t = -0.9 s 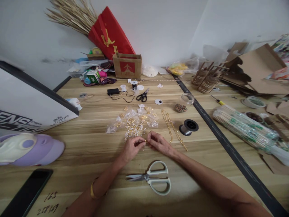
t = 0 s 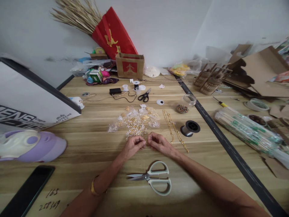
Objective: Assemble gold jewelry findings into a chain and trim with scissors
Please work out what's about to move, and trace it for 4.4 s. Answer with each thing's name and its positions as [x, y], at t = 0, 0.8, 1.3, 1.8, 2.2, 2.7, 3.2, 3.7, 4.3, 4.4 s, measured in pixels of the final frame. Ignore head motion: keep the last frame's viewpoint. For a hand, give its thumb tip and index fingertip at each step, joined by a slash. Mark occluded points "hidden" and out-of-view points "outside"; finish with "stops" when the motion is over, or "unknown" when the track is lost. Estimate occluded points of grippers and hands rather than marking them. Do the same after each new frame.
small unfinished gold chain: [146, 143] [146, 146] [144, 146] [143, 147] [143, 148] [141, 150] stops
left hand: [147, 143]/[145, 145] [145, 147]/[144, 151] [141, 152]/[145, 146] [136, 152]/[141, 148] [137, 153]/[141, 150] [135, 155]/[135, 156] [128, 153]/[129, 152] [132, 146]/[133, 149] stops
right hand: [148, 142]/[149, 144] [149, 143]/[149, 145] [146, 143]/[147, 144] [146, 144]/[146, 145] [146, 144]/[145, 145] [148, 147]/[145, 149] [147, 144]/[145, 146] stops

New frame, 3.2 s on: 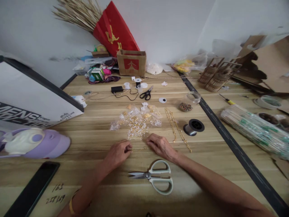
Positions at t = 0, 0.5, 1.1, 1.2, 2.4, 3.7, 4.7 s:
small unfinished gold chain: [140, 149] [141, 148] [141, 148] [141, 148] [144, 145] [143, 147] [143, 149]
left hand: [129, 151]/[130, 150] [133, 144]/[134, 148] [134, 145]/[136, 147] [135, 144]/[136, 147] [145, 143]/[144, 143] [140, 144]/[143, 144] [142, 143]/[141, 142]

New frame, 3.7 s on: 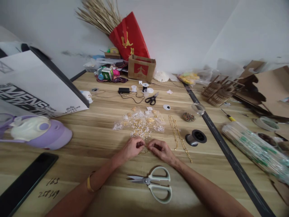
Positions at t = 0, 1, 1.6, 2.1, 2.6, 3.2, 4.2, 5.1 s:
left hand: [142, 146]/[145, 147] [145, 146]/[144, 145] [144, 145]/[144, 143] [143, 146]/[144, 145] [142, 146]/[143, 145] [143, 144]/[148, 140] [147, 148]/[149, 148] [149, 145]/[148, 147]

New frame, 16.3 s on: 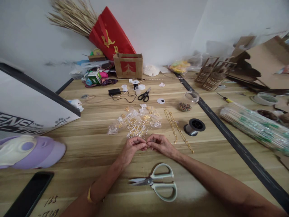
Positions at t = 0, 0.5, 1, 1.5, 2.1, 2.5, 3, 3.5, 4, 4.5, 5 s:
left hand: [147, 145]/[146, 144] [148, 144]/[146, 144] [147, 145]/[146, 146] [146, 142]/[146, 144] [143, 142]/[145, 141] [141, 143]/[150, 141] [141, 143]/[148, 140] [139, 143]/[149, 140] [141, 143]/[151, 142] [144, 145]/[145, 147] [145, 143]/[145, 145]

